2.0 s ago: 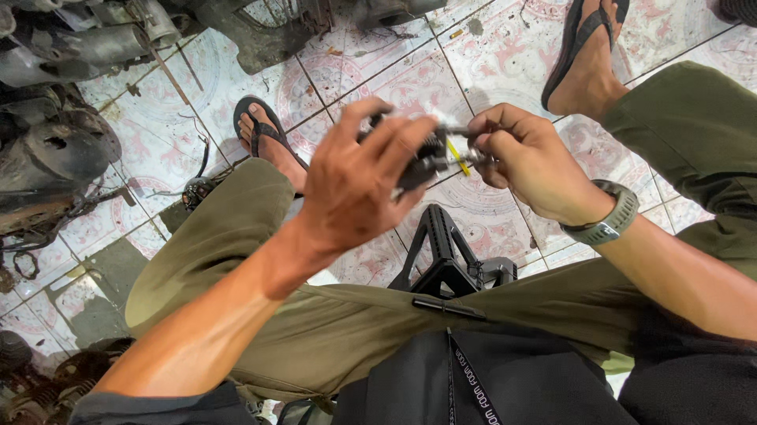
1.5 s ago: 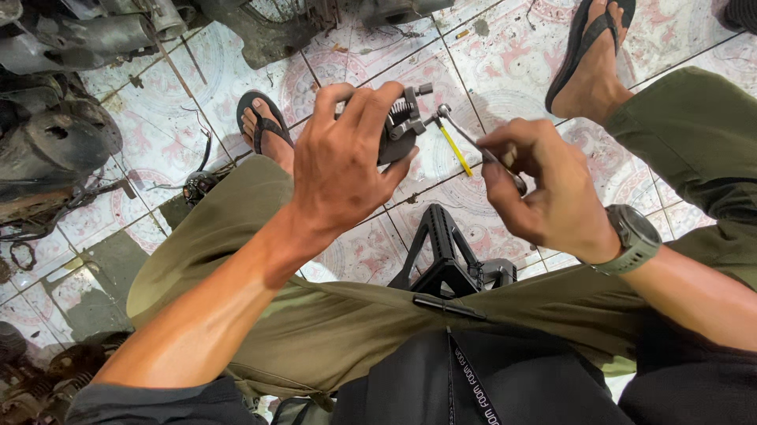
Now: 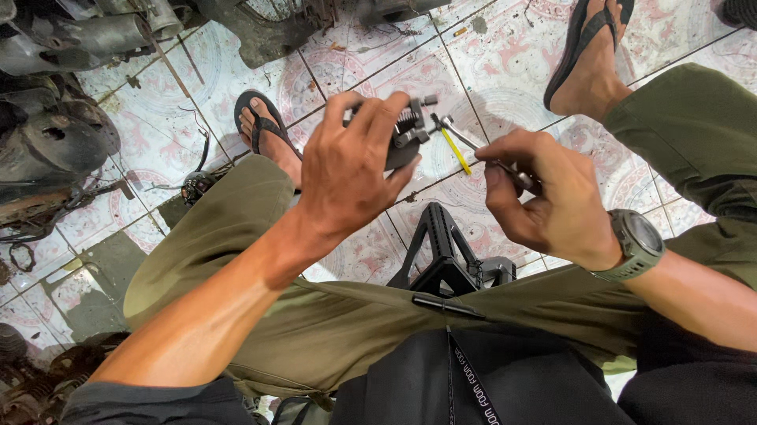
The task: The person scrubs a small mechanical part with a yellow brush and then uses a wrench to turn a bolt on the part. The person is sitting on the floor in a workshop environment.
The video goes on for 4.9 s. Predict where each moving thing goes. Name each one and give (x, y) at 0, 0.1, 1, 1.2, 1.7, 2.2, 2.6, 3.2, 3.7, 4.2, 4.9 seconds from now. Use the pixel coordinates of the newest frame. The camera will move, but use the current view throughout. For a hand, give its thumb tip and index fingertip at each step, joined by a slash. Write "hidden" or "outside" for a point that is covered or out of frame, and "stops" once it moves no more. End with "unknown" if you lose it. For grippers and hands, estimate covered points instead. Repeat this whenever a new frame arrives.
dark metal part with spring and bolts: (400, 135) (410, 145) (439, 173) (441, 172) (410, 141) (420, 156) (421, 159) (420, 158) (436, 176) (423, 152) (411, 142)
silver combination wrench: (485, 155) (496, 161) (499, 136) (512, 128) (493, 122) (493, 123) (492, 124) (507, 145) (510, 125) (487, 134) (496, 145)
left hand: (417, 153)/(403, 96) (426, 169)/(417, 109) (436, 187)/(454, 147) (432, 186)/(454, 145) (444, 175)/(414, 107) (457, 188)/(425, 121) (460, 187)/(425, 126) (442, 193)/(424, 124) (447, 201)/(449, 145) (447, 184)/(428, 113) (429, 169)/(415, 108)
right hand: (495, 169)/(485, 156) (497, 171)/(490, 158) (498, 115)/(503, 114) (509, 107)/(512, 124) (505, 128)/(477, 107) (482, 131)/(467, 103) (477, 131)/(470, 101) (497, 149)/(515, 121) (502, 105)/(520, 65) (494, 115)/(512, 143) (511, 160)/(513, 144)

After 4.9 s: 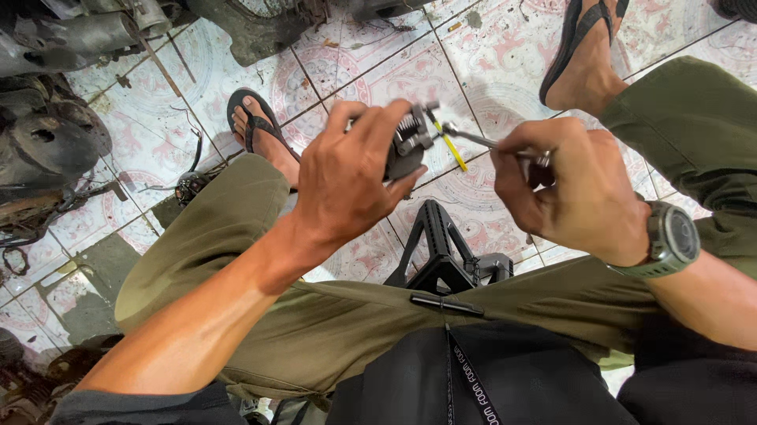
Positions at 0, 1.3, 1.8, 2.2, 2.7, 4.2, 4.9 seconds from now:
dark metal part with spring and bolts: (405, 142) (395, 127) (421, 157) (425, 162) (425, 164) (421, 156) (431, 156)
silver combination wrench: (491, 144) (469, 129) (510, 148) (527, 144) (507, 152) (505, 157) (490, 136)
left hand: (423, 169)/(408, 107) (428, 156)/(391, 85) (432, 184)/(425, 123) (431, 188)/(428, 129) (427, 188)/(428, 133) (436, 184)/(425, 121) (448, 181)/(433, 115)
right hand: (506, 159)/(508, 143) (481, 149)/(494, 156) (506, 146)/(517, 132) (528, 139)/(525, 128) (504, 152)/(505, 127) (514, 161)/(500, 147) (493, 100)/(468, 131)

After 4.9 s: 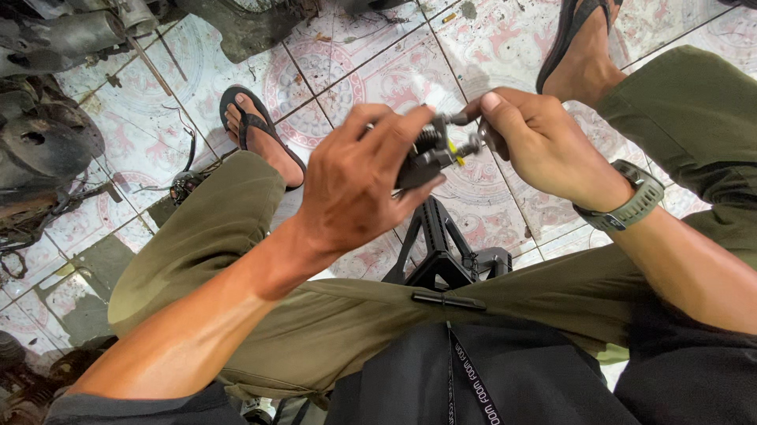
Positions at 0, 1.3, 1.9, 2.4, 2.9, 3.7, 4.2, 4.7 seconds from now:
dark metal part with spring and bolts: (423, 153) (436, 182) (394, 128) (405, 145) (427, 165) (398, 132) (385, 122) (414, 152)
silver combination wrench: (484, 132) (513, 133) (465, 120) (482, 141) (487, 122) (465, 114) (468, 122) (502, 139)
left hand: (442, 179)/(424, 112) (446, 195)/(448, 149) (422, 153)/(394, 90) (423, 172)/(408, 109) (434, 187)/(435, 137) (430, 161)/(399, 94) (417, 147)/(381, 85) (427, 164)/(420, 117)
right hand: (487, 95)/(462, 127) (522, 103)/(516, 54) (478, 116)/(466, 118) (494, 150)/(502, 134) (487, 92)/(480, 80) (478, 112)/(484, 136) (481, 136)/(472, 113) (504, 139)/(514, 115)

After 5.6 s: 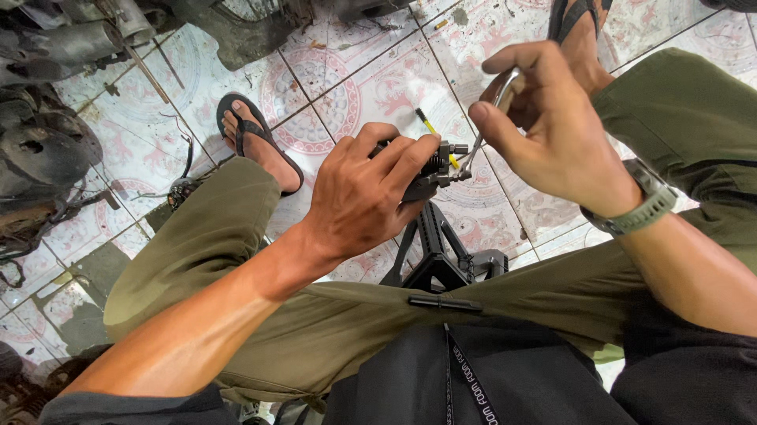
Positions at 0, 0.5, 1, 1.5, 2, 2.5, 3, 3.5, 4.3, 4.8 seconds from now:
dark metal part with spring and bolts: (426, 172) (395, 135) (385, 126) (425, 172) (423, 159) (378, 121) (417, 167) (434, 171) (399, 139) (388, 128)
silver combination wrench: (487, 122) (454, 132) (466, 133) (497, 127) (471, 143) (454, 131) (492, 169) (488, 131) (464, 131) (464, 130)
left hand: (434, 182)/(433, 139) (417, 153)/(394, 91) (410, 149)/(379, 86) (438, 182)/(436, 140) (438, 172)/(430, 125) (416, 142)/(372, 78) (426, 182)/(429, 137) (448, 183)/(442, 138) (430, 159)/(401, 99) (424, 153)/(382, 86)
right hand: (475, 110)/(491, 72) (458, 137)/(474, 161) (472, 145)/(474, 124) (484, 129)/(484, 119) (467, 114)/(461, 128) (466, 157)/(456, 134) (500, 166)/(514, 148) (482, 120)/(475, 113) (453, 145)/(484, 157) (468, 148)/(471, 134)

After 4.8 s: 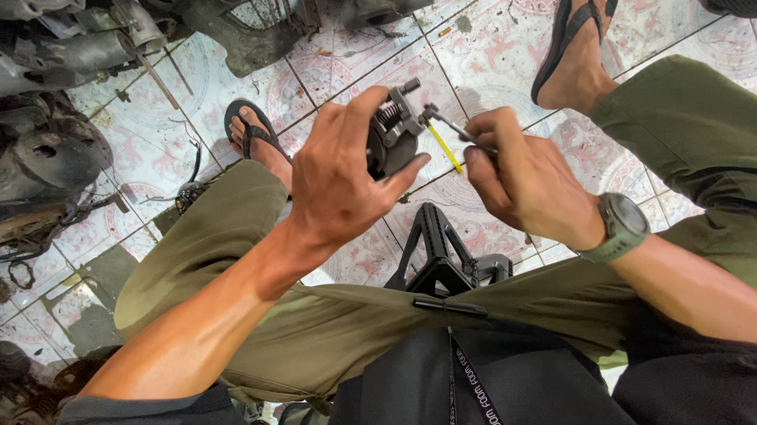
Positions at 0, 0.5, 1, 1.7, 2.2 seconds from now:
dark metal part with spring and bolts: (392, 133) (412, 162) (436, 181) (404, 149) (391, 135)
silver combination wrench: (466, 136) (494, 165) (491, 152) (456, 145) (463, 137)
left hand: (427, 158)/(386, 93) (419, 175)/(419, 130) (454, 199)/(449, 150) (433, 166)/(404, 108) (419, 153)/(384, 91)
right hand: (470, 153)/(473, 139) (518, 174)/(517, 157) (506, 127)/(501, 124) (465, 144)/(467, 166) (466, 160)/(464, 156)

